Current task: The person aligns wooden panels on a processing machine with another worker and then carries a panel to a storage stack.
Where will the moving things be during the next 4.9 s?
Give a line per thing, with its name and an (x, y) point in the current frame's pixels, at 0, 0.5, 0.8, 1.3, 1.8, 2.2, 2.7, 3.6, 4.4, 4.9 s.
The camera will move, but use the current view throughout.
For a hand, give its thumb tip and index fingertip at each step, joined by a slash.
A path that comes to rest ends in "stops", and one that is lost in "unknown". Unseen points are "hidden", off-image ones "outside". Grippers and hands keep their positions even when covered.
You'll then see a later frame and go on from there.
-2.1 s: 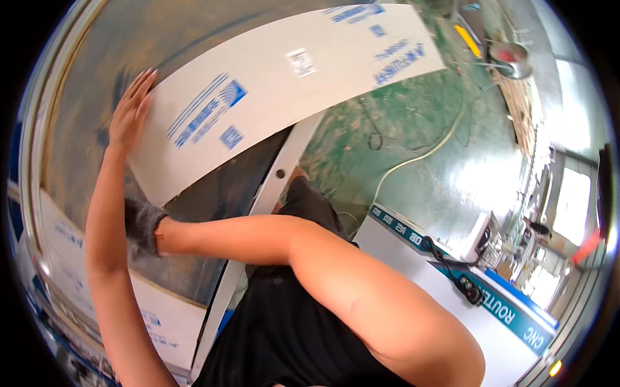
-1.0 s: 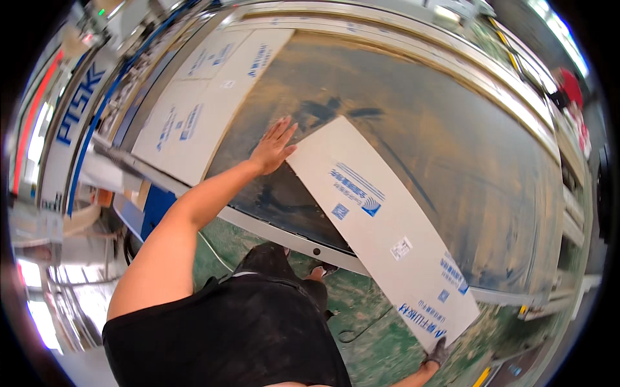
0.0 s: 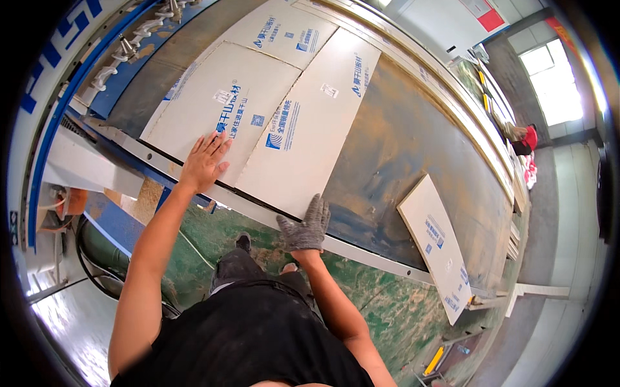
long white wooden panel with blue print: (315, 116) (318, 110) (325, 114) (353, 173) (402, 230) (441, 264) (427, 256) (426, 258) (409, 256) (420, 246)
left hand: (227, 163)/(229, 139) (227, 162)/(231, 137) (237, 139)/(229, 109) (331, 138)/(339, 147) (360, 152)/(361, 155) (410, 237)/(410, 241) (425, 235)/(427, 223) (421, 220)/(425, 211) (410, 217)/(420, 204) (421, 251)/(430, 228)
right hand: (279, 218)/(318, 195) (318, 186)/(318, 188) (324, 189)/(317, 195) (365, 255)/(355, 243) (438, 296)/(436, 289) (461, 311)/(460, 305) (449, 301)/(458, 303) (430, 260)/(449, 264) (444, 308)/(455, 307) (447, 273)/(461, 270)

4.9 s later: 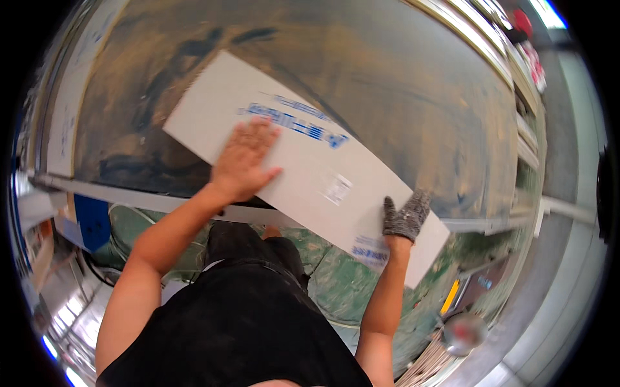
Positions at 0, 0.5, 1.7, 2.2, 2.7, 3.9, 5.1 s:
left hand: (276, 169)/(275, 127) (297, 178)/(299, 142) (298, 178)/(300, 141) (293, 184)/(292, 141) (286, 175)/(287, 128) (264, 144)/(263, 104) (136, 208)/(119, 194)
right hand: (385, 199)/(421, 191) (207, 57)/(234, 27) (222, 88)/(224, 64) (258, 96)/(305, 79) (113, 61)/(139, 37) (331, 228)/(373, 203) (425, 237)/(424, 237)

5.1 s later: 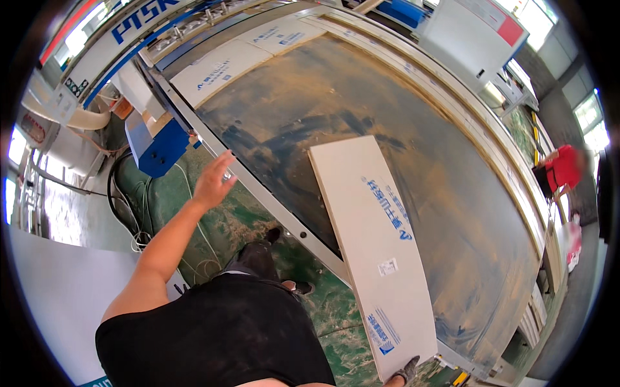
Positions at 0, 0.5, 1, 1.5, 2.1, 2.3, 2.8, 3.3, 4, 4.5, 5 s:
short wide white wooden panel with blue print: (218, 73) (218, 73) (218, 73) (218, 73) (218, 73) (218, 79) (220, 68) (218, 66) (278, 113) (323, 220) (346, 275)
left hand: (233, 179)/(230, 158) (214, 111)/(204, 95) (204, 106)/(203, 89) (194, 100)/(191, 83) (188, 71)/(185, 62) (182, 72)/(178, 67) (187, 72)/(186, 71) (188, 72)/(186, 67) (227, 83)/(231, 90) (313, 122)/(301, 139) (331, 122)/(333, 139)
right hand: (414, 354)/(412, 356) (385, 317)/(397, 319) (272, 175)/(278, 159) (254, 180)/(264, 166) (219, 148)/(242, 132) (191, 120)/(214, 108) (175, 108)/(198, 91) (199, 84)/(205, 86) (243, 154)/(259, 154) (255, 268)/(289, 265) (264, 286)/(289, 289)

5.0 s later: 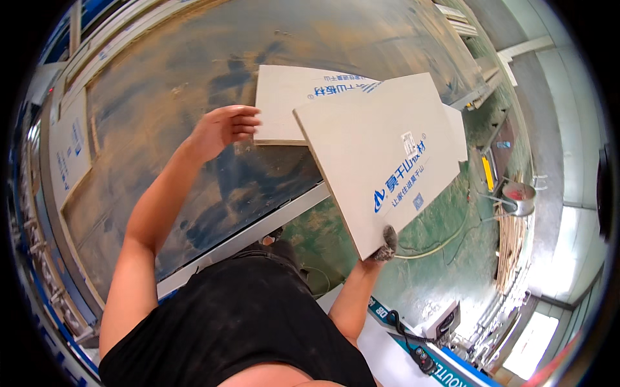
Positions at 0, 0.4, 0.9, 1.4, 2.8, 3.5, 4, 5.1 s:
short wide white wooden panel with blue print: (387, 155) (401, 149) (396, 144) (384, 129) stops
left hand: (234, 105)/(255, 111) (180, 130)/(196, 125) (304, 159)/(350, 126) (498, 178)/(505, 183) (388, 183)/(380, 147) (384, 186)/(382, 148) (375, 188)/(383, 164) (356, 125)/(359, 103)
right hand: (386, 230)/(385, 208) (377, 193)/(372, 182) (363, 180)/(355, 187) (433, 185)/(423, 172) (337, 123)/(324, 105) (345, 156)/(325, 148) (353, 193)/(328, 192) (372, 174)/(384, 138)

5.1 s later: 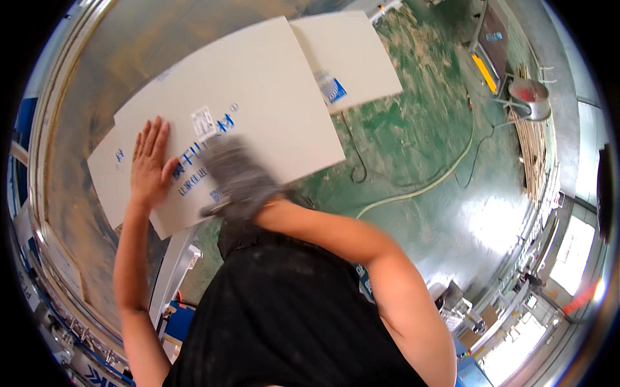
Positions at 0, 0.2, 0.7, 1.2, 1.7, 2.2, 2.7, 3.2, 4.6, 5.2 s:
short wide white wooden panel with blue print: (223, 124) (223, 124) (223, 124) (223, 124) (211, 120) (213, 146) (228, 128) (421, 86) outside outside
left hand: (174, 154)/(166, 122) (173, 161)/(163, 128) (199, 170)/(180, 134) (229, 199)/(212, 163) (122, 208)/(127, 199) (122, 166)/(125, 160) (100, 173)/(119, 156) (310, 46)/(315, 54) outside outside
right hand: (205, 213)/(205, 151) (203, 232)/(189, 170) (285, 157)/(281, 93) (230, 44)/(256, 3) (318, 115)/(321, 114) (302, 161)/(288, 159) (354, 225)/(340, 214) (460, 147)/(452, 135) (475, 26)/(470, 27) outside

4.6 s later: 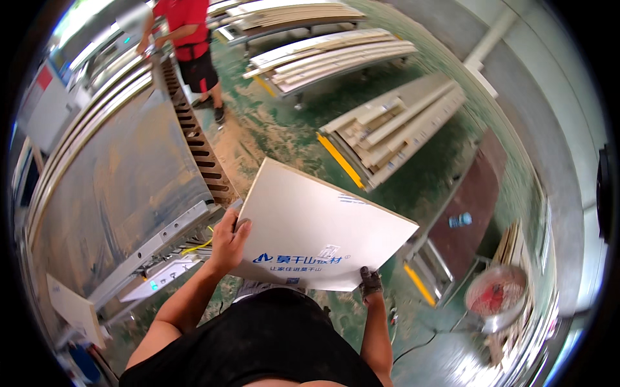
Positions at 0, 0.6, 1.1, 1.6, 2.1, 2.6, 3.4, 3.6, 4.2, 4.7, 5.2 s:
short wide white wooden panel with blue print: (320, 232) (324, 133) (277, 77) (238, 55) (213, 35) (192, 28) (189, 10) (192, 10) (215, 6) (223, 11) (220, 12)
left hand: (249, 221)/(242, 223) (284, 97)/(277, 101) (246, 60)/(242, 67) (209, 43)/(206, 47) (191, 25)/(188, 29) (169, 28)/(169, 32) (171, 8)/(170, 11) (175, 8)/(175, 11) (200, 6)/(198, 11) (209, 11)/(208, 15) (209, 14)/(206, 17)
right hand: (362, 268)/(363, 263) (363, 182)/(360, 187) (317, 95)/(316, 98) (280, 66)/(282, 71) (246, 43)/(247, 46) (216, 24)/(218, 25) (207, 6)/(209, 9) (210, 6)/(213, 8) (229, 1)/(231, 4) (236, 6)/(239, 7) (231, 7)/(233, 8)

